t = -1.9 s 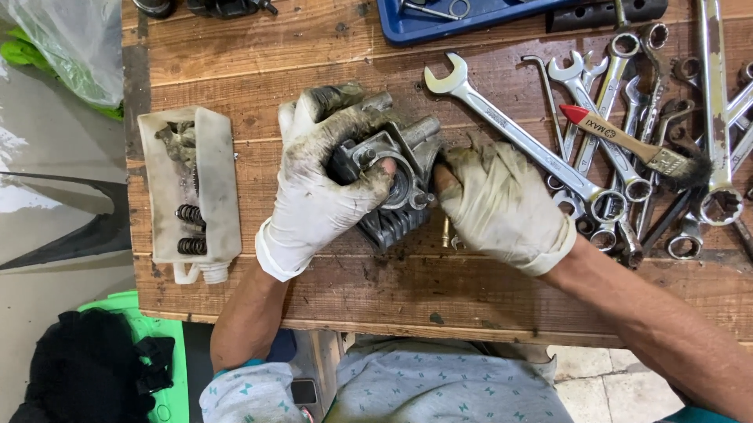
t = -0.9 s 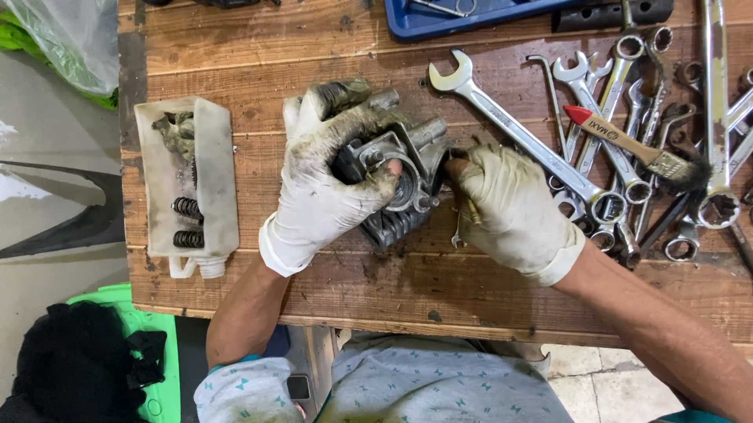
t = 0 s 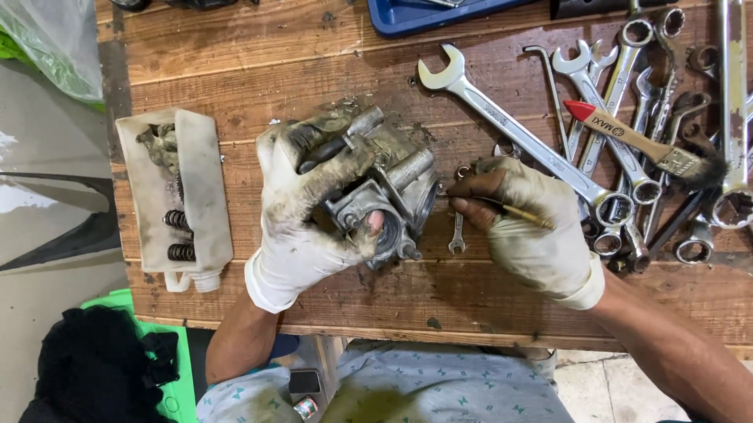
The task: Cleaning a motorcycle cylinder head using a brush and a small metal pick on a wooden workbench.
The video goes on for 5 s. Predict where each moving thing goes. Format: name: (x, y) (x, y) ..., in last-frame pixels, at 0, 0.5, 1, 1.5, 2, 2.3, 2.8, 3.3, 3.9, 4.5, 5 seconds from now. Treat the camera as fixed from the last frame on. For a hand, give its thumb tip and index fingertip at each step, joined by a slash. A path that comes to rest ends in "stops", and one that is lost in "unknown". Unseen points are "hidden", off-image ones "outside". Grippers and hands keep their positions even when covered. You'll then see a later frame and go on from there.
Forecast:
gray metal cylinder head: (374, 187) (374, 188) (374, 195) (394, 228) (387, 224) (389, 229) (387, 227) (388, 229) (386, 230) (388, 230) (385, 240)
small brass-handled metal pick: (494, 204) (481, 213) (496, 212) (519, 207) (478, 263) (455, 295) (419, 344) (422, 334) (386, 361) (387, 333) (449, 398)
left hand: (384, 218)/(368, 155) (385, 224)/(367, 162) (386, 235)/(364, 171) (407, 269)/(385, 222) (407, 283)/(380, 228) (406, 272)/(381, 214) (409, 269)/(386, 215) (409, 275)/(389, 218) (410, 275)/(392, 223) (410, 278)/(393, 217) (406, 282)/(387, 224)
right hand: (453, 203)/(451, 194) (448, 204)/(448, 195) (451, 211)/(452, 203) (476, 207)/(490, 201) (441, 358)/(454, 347) (361, 360)/(347, 344) (374, 344)/(383, 337) (386, 332)/(401, 330) (384, 324)/(381, 347) (386, 316)/(383, 338) (428, 346)/(423, 364)

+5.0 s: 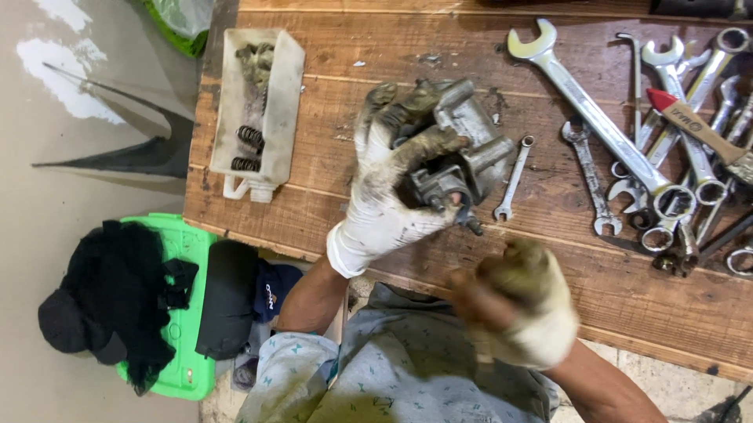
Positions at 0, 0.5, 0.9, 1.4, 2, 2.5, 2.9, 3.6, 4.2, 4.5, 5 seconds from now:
gray metal cylinder head: (454, 153) (463, 123) (467, 101) (463, 99) (467, 98) (463, 101) stops
small brass-handled metal pick: (474, 320) (627, 180) (570, 140) (538, 142) (520, 166) (517, 174) (564, 142) (549, 149) (538, 157) (544, 158) (545, 148)
left hand: (463, 196)/(460, 140) (468, 147)/(466, 92) (478, 103)/(478, 41) (476, 104)/(474, 41) (479, 102)/(478, 42) (476, 105)/(475, 45) (476, 109)/(477, 48) (474, 113)/(474, 50) stops
right hand: (463, 273)/(457, 283) (577, 171)/(602, 164) (532, 139)/(537, 117) (528, 143)/(518, 115) (545, 156)/(512, 128) (533, 156)/(509, 132) (526, 127)/(532, 121) (527, 127)/(527, 119) (519, 141)/(522, 137) (523, 151)/(518, 135) (509, 145)/(514, 133)

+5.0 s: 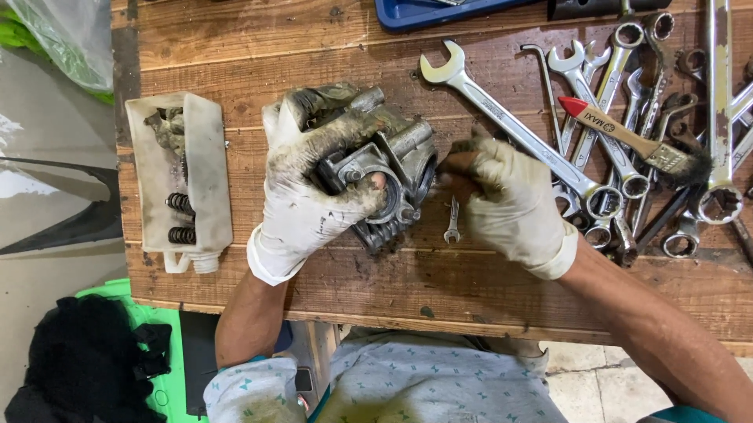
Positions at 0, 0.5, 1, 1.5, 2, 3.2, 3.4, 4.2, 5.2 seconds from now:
small brass-handled metal pick: (474, 180) (484, 166) (473, 182) (481, 176) (479, 185) (467, 181) (466, 184) (479, 175) (465, 185)
left hand: (388, 181)/(377, 108) (386, 181)/(375, 111) (387, 177)/(377, 109) (389, 150)/(380, 92) (386, 145)/(379, 87) (384, 144)/(374, 101) (385, 144)/(377, 96) (387, 152)/(380, 91) (387, 151)/(381, 90)
right hand: (440, 180)/(441, 171) (446, 171)/(447, 167) (449, 169)/(453, 169) (463, 148)/(451, 139) (480, 154)/(458, 138) (476, 169)/(444, 145) (478, 168)/(445, 147) (480, 158)/(448, 142) (474, 161)/(444, 147)

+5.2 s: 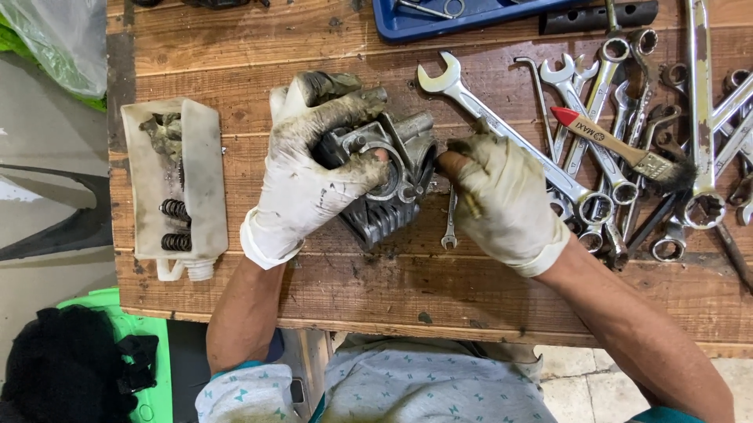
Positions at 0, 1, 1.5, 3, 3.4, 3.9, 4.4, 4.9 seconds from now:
small brass-handled metal pick: (464, 192) (470, 188) (470, 187) (479, 190) (475, 195) (475, 201) (473, 186) (475, 190)
left hand: (392, 157)/(385, 98) (389, 160)/(384, 103) (389, 161)/(387, 103) (391, 169)/(386, 109) (389, 164)/(389, 106) (391, 167)/(387, 106) (385, 172)/(386, 112) (387, 175)/(385, 109)
right hand: (472, 169)/(443, 155) (475, 175)/(444, 153) (456, 181)/(461, 172) (461, 165)/(447, 160) (465, 168)/(449, 158) (482, 185)/(448, 160) (476, 163)/(463, 160) (472, 173)/(446, 158)

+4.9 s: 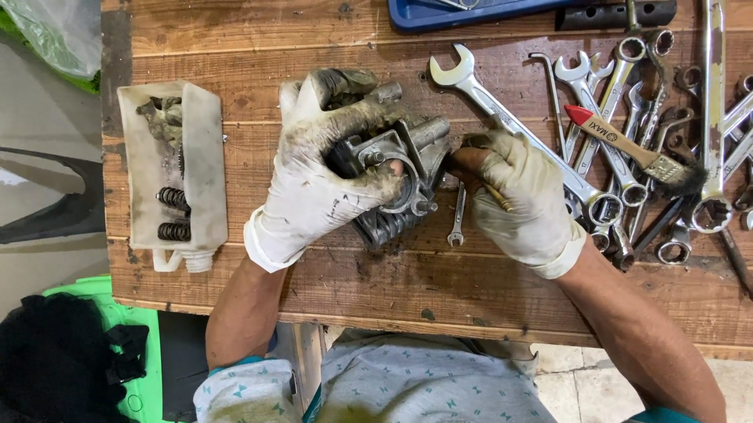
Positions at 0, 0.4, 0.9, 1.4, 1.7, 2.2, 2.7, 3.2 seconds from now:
gray metal cylinder head: (389, 167) (388, 166) (387, 165) (389, 164) (388, 165) (386, 166) (388, 165) (390, 148)
small brass-handled metal pick: (485, 186) (487, 172) (483, 177) (463, 198) (463, 194) (457, 213) (473, 193) (498, 181)
right hand: (481, 168)/(457, 152) (458, 161)/(454, 153) (460, 162)/(455, 144) (470, 199)/(451, 159) (463, 187)/(444, 173) (455, 173)/(451, 159) (466, 173)/(464, 175) (478, 191)/(477, 160)

